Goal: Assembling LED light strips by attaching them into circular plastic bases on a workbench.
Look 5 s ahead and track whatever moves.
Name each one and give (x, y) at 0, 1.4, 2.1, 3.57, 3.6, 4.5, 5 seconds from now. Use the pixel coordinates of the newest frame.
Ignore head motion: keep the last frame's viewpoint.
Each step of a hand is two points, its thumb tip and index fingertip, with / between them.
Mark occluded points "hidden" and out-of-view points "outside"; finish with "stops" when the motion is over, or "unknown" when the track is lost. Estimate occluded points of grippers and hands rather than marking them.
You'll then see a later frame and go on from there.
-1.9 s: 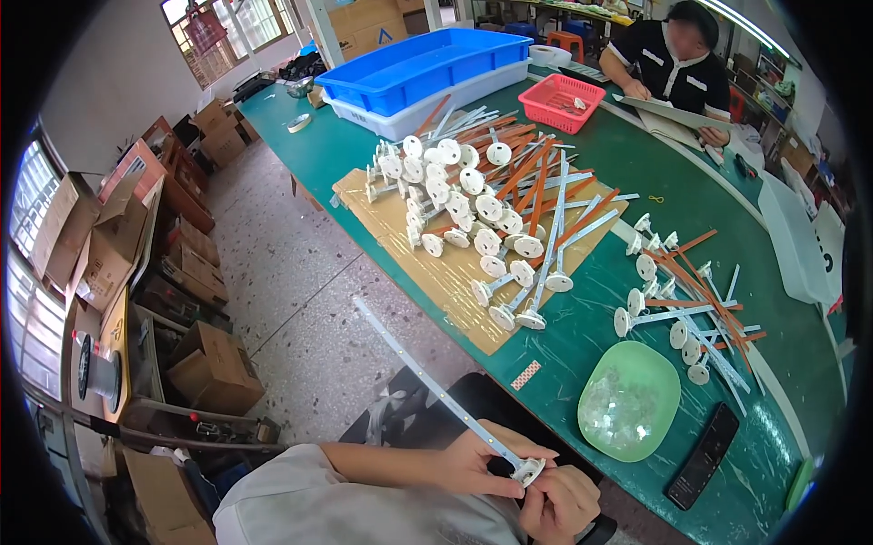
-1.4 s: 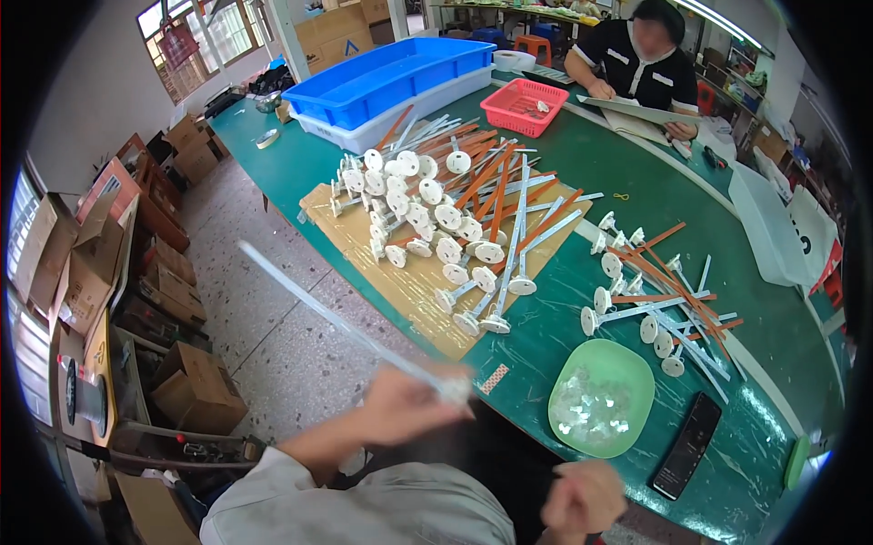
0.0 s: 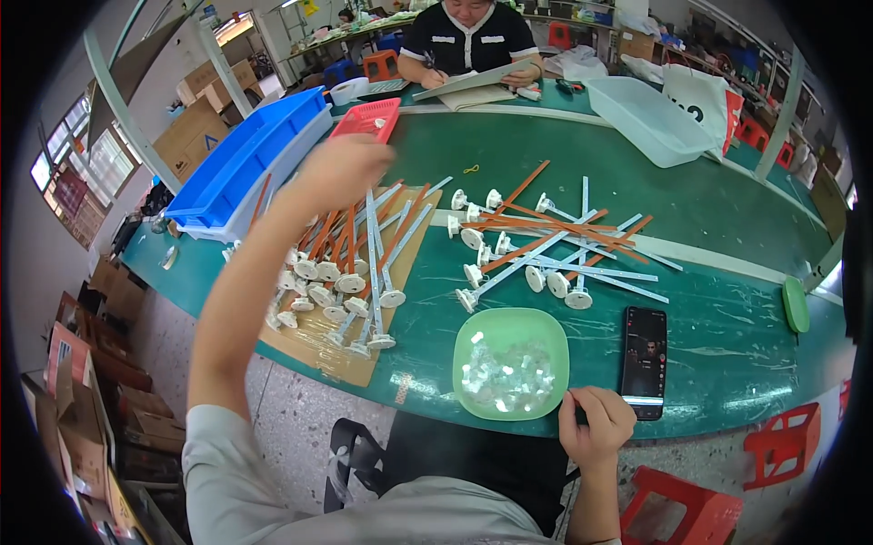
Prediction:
LED strip with round white base: hidden (388, 382) (385, 390) (348, 350) (347, 350) (355, 347) (355, 345)
left hand: (377, 167)/(385, 158) (434, 511)/(449, 470) (432, 517)/(441, 469) (439, 433)/(431, 389) (440, 433)/(432, 390) (438, 429)/(431, 385) (440, 427)/(434, 381)
right hand: (572, 395)/(578, 392) (470, 507)/(469, 498) (475, 506)/(467, 491) (524, 399)/(522, 385) (526, 400)/(525, 388) (622, 423)/(621, 394) (605, 435)/(609, 413)

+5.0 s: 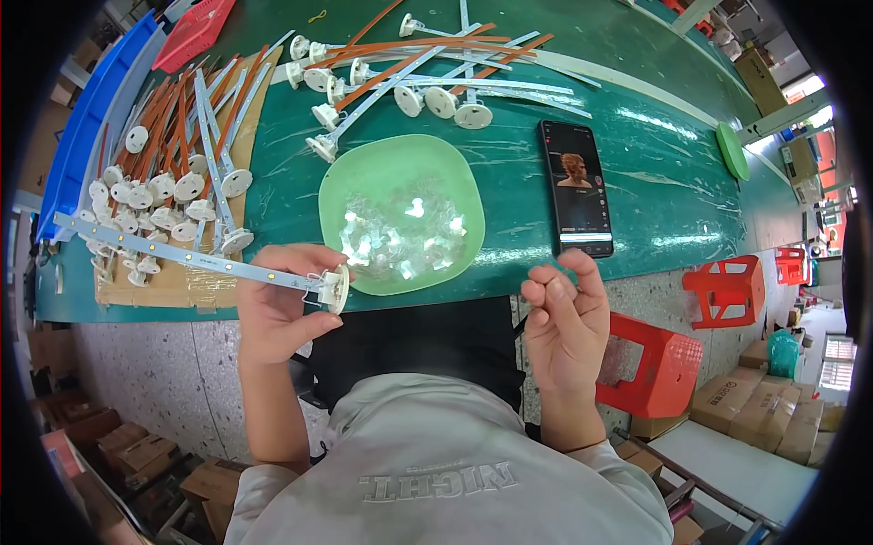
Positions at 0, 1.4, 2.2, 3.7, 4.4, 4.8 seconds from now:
LED strip with round white base: (198, 260) (269, 393) (258, 420) (259, 454) (256, 469) (265, 466)
left hand: (338, 326)/(310, 268) (402, 410)/(356, 366) (398, 475)/(355, 423) (407, 518)/(408, 489) (418, 519)/(421, 500) (411, 519)/(405, 490)
right hand: (556, 285)/(553, 255) (423, 382)/(420, 376) (422, 436)/(413, 437) (436, 499)/(423, 491) (448, 498)/(431, 496) (429, 493)/(423, 488)

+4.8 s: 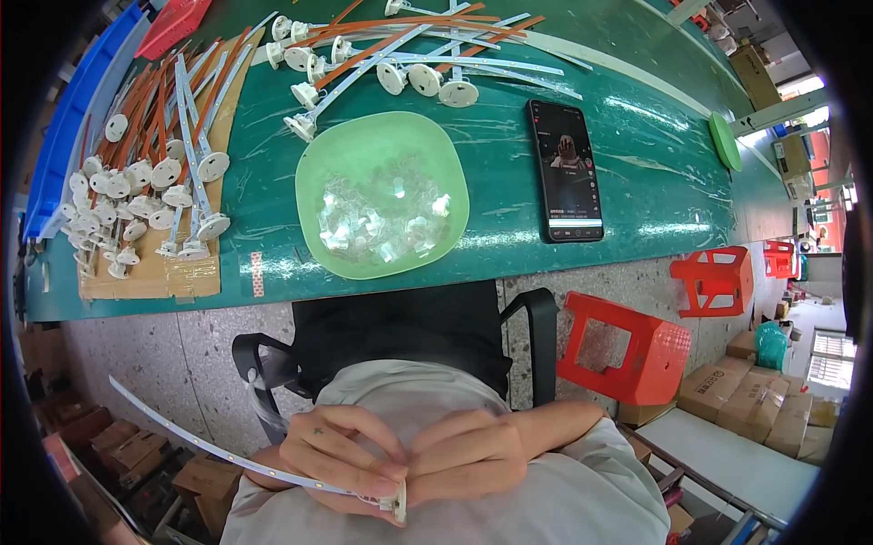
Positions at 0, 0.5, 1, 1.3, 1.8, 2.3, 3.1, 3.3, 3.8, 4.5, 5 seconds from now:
LED strip with round white base: (245, 462) (251, 366) (230, 386) (152, 280) hidden hidden hidden hidden hidden hidden hidden
left hand: (399, 513)/(390, 485) (382, 401)/(362, 332) (379, 409)/(351, 348) (253, 308)/(178, 231) (140, 213)/(127, 180) (161, 199)/(143, 180) (209, 235)/(190, 211) (226, 218)/(218, 192) (281, 132)/(304, 93) (288, 36)/(290, 22) (286, 60)/(298, 37)
right hand: (416, 487)/(409, 483) (406, 373)/(394, 368) (384, 388)/(381, 377) (417, 328)/(417, 320) (474, 301)/(477, 297) (511, 278)/(517, 286) (510, 249)/(506, 248) (489, 242)/(488, 250) (485, 235)/(507, 230) (468, 228)/(478, 237) (469, 231)/(479, 240)

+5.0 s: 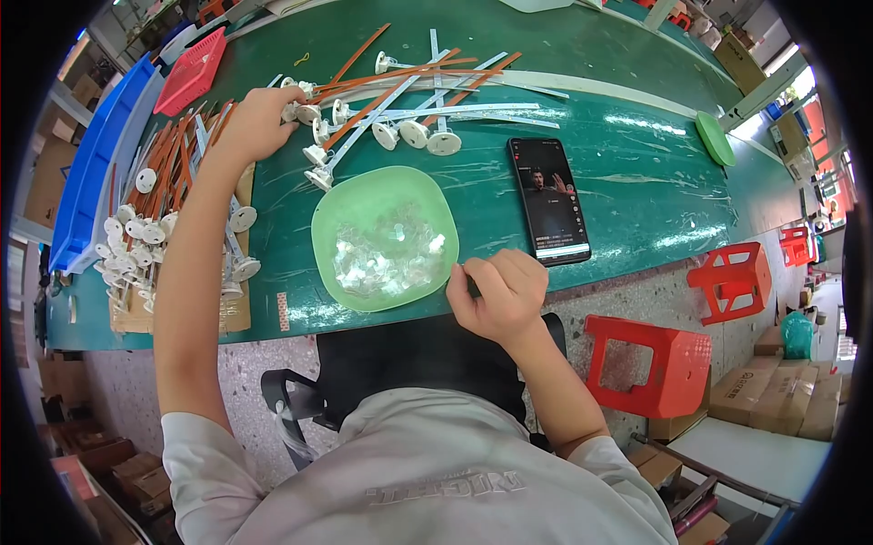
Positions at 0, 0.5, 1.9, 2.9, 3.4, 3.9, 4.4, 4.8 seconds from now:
LED strip with round white base: (375, 93) (256, 93) (243, 303) (199, 249) (196, 244) (192, 249) (196, 357) (197, 436)
left hand: (294, 123)/(302, 102) (234, 183)/(234, 145) (355, 453)/(344, 390) (317, 360)/(302, 297) (308, 362)/(294, 299) (310, 357)/(298, 296) (353, 458)/(325, 389) (376, 508)/(338, 458)
right hand: (464, 266)/(472, 273) (467, 269)/(475, 271) (382, 414)/(366, 407) (403, 294)/(383, 282) (397, 291)/(386, 283) (404, 283)/(392, 274) (382, 396)/(379, 388) (371, 411)/(370, 396)

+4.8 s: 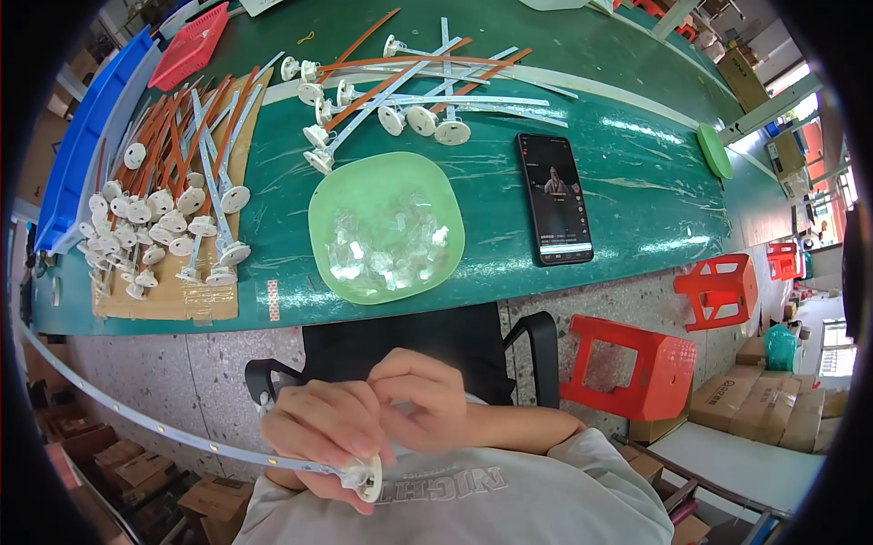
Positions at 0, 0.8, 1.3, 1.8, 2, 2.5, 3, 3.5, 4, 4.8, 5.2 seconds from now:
LED strip with round white base: (184, 437) (191, 478) (214, 499) (268, 407) (281, 411) (261, 414) (233, 407) (228, 418) (243, 349) (159, 132) hidden
left hand: (376, 512)/(338, 463) (384, 521)/(350, 489) (390, 511)/(365, 499) (397, 416)/(338, 337) (397, 415)/(359, 351) (400, 426)/(374, 363) (341, 418)/(300, 356) (349, 415)/(317, 349) (360, 423)/(352, 357) (184, 255)/(165, 245) (166, 206)/(143, 205)
right hand: (366, 407)/(367, 393) (365, 410)/(364, 398) (371, 409)/(369, 402) (414, 373)/(413, 367) (408, 380)/(410, 372) (415, 391)/(407, 390) (407, 397)/(409, 384) (415, 387)/(417, 379) (380, 388)/(380, 369) (454, 267)/(460, 266) (466, 268)/(479, 270)

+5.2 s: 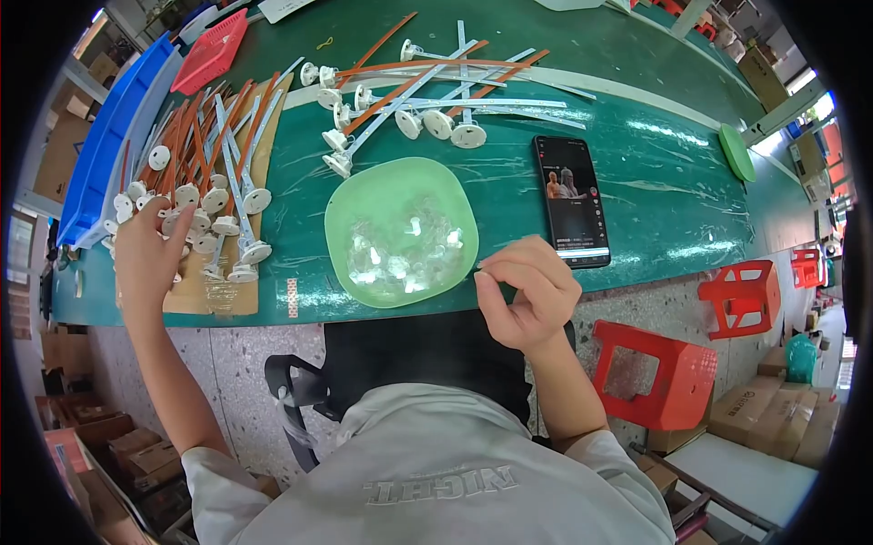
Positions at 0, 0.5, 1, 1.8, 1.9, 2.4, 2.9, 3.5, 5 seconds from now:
LED strip with round white base: (436, 61) (436, 61) (436, 61) (287, 66) (287, 147) (356, 249) (355, 253) (311, 240) (196, 260)
left hand: (188, 209)/(166, 208) (182, 206)/(153, 208) (319, 121)/(318, 111) (293, 143)/(286, 95) (325, 302)/(326, 236) (416, 433)/(427, 374) (403, 425)/(419, 352) (386, 407)/(387, 338) (358, 340)/(328, 292)
right hand: (478, 271)/(490, 273) (469, 281)/(475, 282) (463, 278)/(474, 283) (463, 289)/(477, 286) (437, 322)/(454, 312) (440, 405)/(431, 400) (438, 398)/(422, 390) (421, 366)/(411, 363) (409, 279)/(404, 265)

